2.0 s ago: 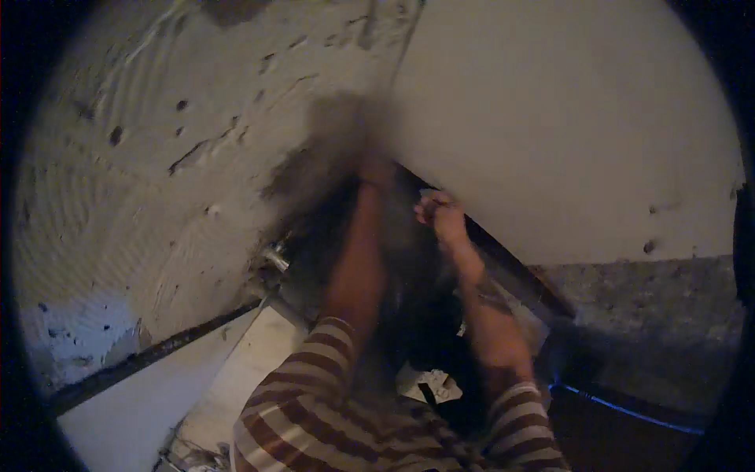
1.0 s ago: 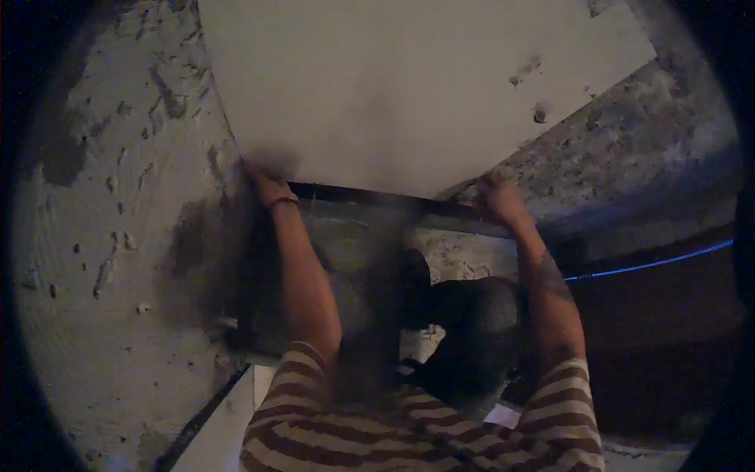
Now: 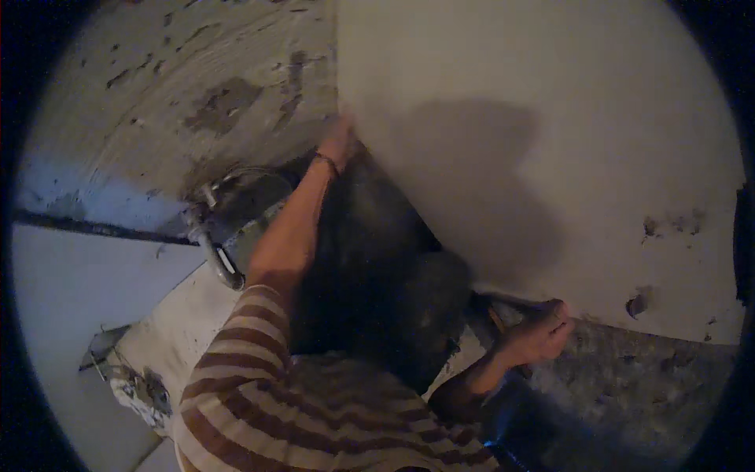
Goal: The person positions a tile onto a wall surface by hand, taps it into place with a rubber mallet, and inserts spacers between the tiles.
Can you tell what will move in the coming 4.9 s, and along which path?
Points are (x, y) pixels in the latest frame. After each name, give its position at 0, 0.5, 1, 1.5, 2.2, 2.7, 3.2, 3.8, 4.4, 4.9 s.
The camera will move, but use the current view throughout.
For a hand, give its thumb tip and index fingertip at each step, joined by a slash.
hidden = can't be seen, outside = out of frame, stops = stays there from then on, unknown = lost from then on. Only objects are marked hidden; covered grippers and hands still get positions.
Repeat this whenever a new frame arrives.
left hand: (350, 110)/(359, 125) (360, 112)/(365, 117) (365, 105)/(362, 109) (370, 103)/(370, 112) (385, 173)/(375, 150) (415, 232)/(429, 208) outside outside outside outside
right hand: (566, 299)/(550, 306) (565, 314)/(568, 311) (387, 196)/(392, 194) (386, 168)/(383, 170) (395, 192)/(398, 192) (391, 399)/(396, 396) outside outside outside outside

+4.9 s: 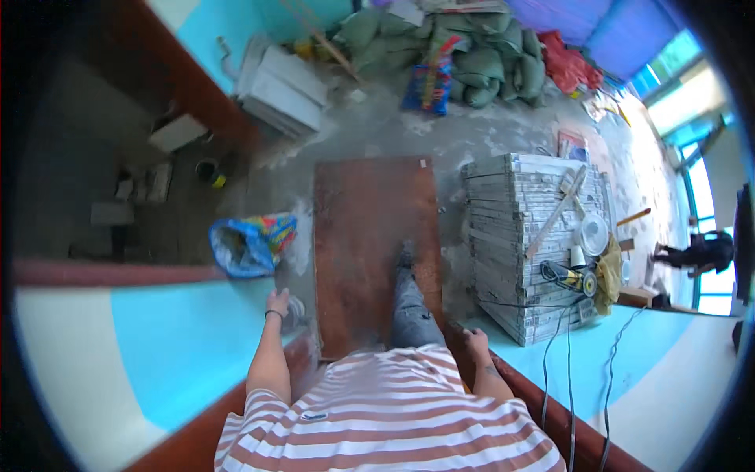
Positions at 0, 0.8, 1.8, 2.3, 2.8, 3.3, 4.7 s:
yellow bag: (608, 274) (608, 274) (608, 300) (626, 287) (622, 282) (617, 278) (626, 278)
left hand: (286, 289)/(279, 285) (325, 117)/(321, 117) (535, 145)/(549, 137) (628, 268)/(639, 260) (647, 256)/(650, 250) (646, 256)/(652, 251) (636, 253)/(646, 247)
right hand: (462, 329)/(465, 331) (466, 189)/(468, 196) (609, 324)/(608, 339) (632, 278)/(630, 281) (619, 283)/(620, 283) (615, 287)/(613, 289) (622, 303)/(622, 303)

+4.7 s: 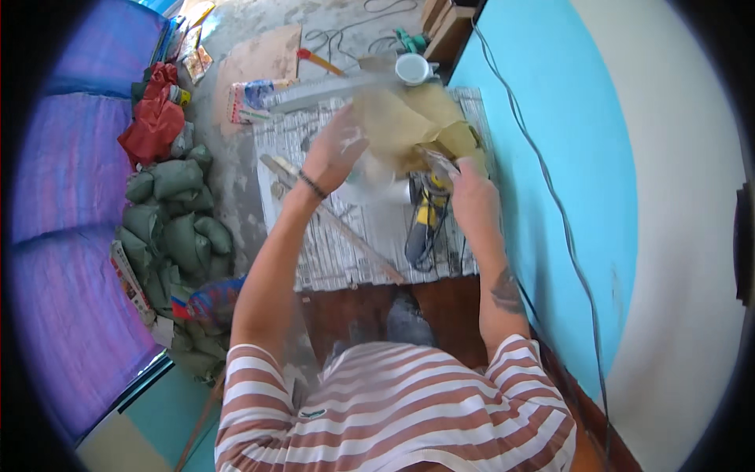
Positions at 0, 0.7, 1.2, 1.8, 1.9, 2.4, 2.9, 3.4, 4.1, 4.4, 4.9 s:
mortar-stained metal scraper: (438, 163) (377, 336) (480, 376) (553, 393) (572, 387) (631, 334) (654, 306) (645, 328) (638, 328) (643, 316) (629, 338)
yellow bag: (410, 124) (427, 149) (427, 149) hidden hidden hidden hidden hidden hidden hidden hidden
left hand: (367, 141)/(352, 104) (362, 335)/(362, 329) (462, 389)/(479, 375) (549, 361)/(560, 346) (562, 337)/(567, 317) (632, 289)/(638, 274) (647, 226)/(648, 213) (651, 286)/(649, 284) (641, 320)/(640, 325) (642, 311)/(642, 315) (631, 336)/(631, 337)
right hand: (462, 174)/(462, 170) (408, 365)/(416, 356) (481, 387)/(482, 380) (548, 403)/(546, 399) (566, 397)/(564, 393) (628, 346)/(626, 346) (652, 309)/(650, 310) (645, 328)/(642, 329) (638, 326)/(634, 326) (615, 312)/(613, 315) (589, 325)/(588, 326)

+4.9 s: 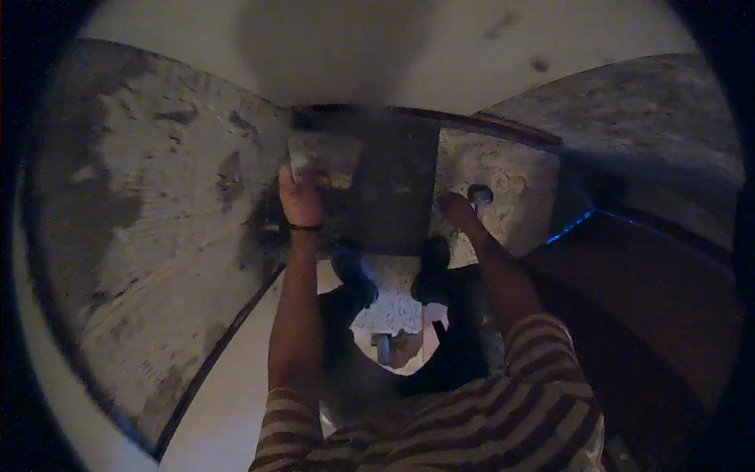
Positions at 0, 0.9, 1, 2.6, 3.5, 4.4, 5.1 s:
mortar-stained metal scraper: (323, 160) (326, 135) (320, 134) (351, 134) (320, 125) (319, 114) (320, 111)
left hand: (313, 167)/(304, 156) (301, 122)/(305, 126) (297, 125)/(302, 130) (298, 102)/(300, 103) (269, 85)/(273, 84) (281, 93)/(287, 89) (272, 94)/(276, 94)
right hand: (440, 203)/(437, 196) (369, 143)/(371, 138) (369, 139)/(371, 133) (339, 148)/(335, 136) (326, 131)/(329, 125) (329, 111)/(331, 105) (332, 105)/(329, 103)

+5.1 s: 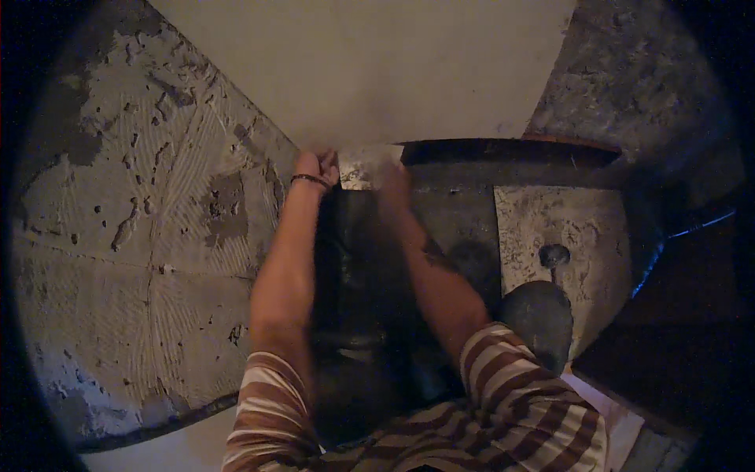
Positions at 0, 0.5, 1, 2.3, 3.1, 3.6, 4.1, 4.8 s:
mortar-stained metal scraper: (368, 166) (356, 171) (365, 170) (376, 162) (382, 156) (355, 173) (351, 160) (356, 189)
left hand: (315, 146)/(320, 147) (338, 169)/(342, 170) (341, 168)/(345, 168) (357, 157)/(351, 147) (372, 162)/(366, 146) (338, 159)/(346, 152) (352, 166)/(347, 156) (345, 124)/(362, 122)
right hand: (381, 155)/(379, 159) (374, 163)/(375, 157) (371, 164)/(370, 161) (418, 154)/(408, 159) (447, 122)/(442, 133) (448, 155)/(445, 161) (393, 152)/(387, 166) (364, 126)/(367, 116)

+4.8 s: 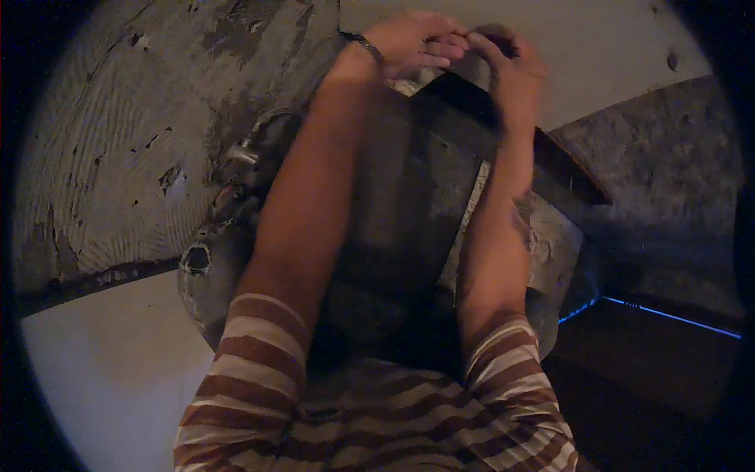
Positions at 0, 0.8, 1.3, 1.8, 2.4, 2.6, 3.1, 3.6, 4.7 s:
mortar-stained metal scraper: (413, 81) (406, 69) (406, 72) (399, 87) (411, 89) (430, 81) (405, 78) (390, 75) (376, 93)
left hand: (453, 22)/(462, 32) (369, 58)/(361, 55) (373, 56)/(374, 51) (373, 68)/(371, 67) (371, 69)/(370, 65) (366, 58)/(369, 60) (374, 61)/(369, 55) (364, 62)/(356, 59) (364, 68)/(362, 65)
right hand: (474, 35)/(476, 31) (425, 69)/(414, 73) (421, 75)/(414, 76) (417, 84)/(413, 81) (418, 77)/(416, 76) (416, 66)/(413, 67) (413, 69)/(413, 70) (406, 65)/(402, 68) (405, 78)/(403, 78)

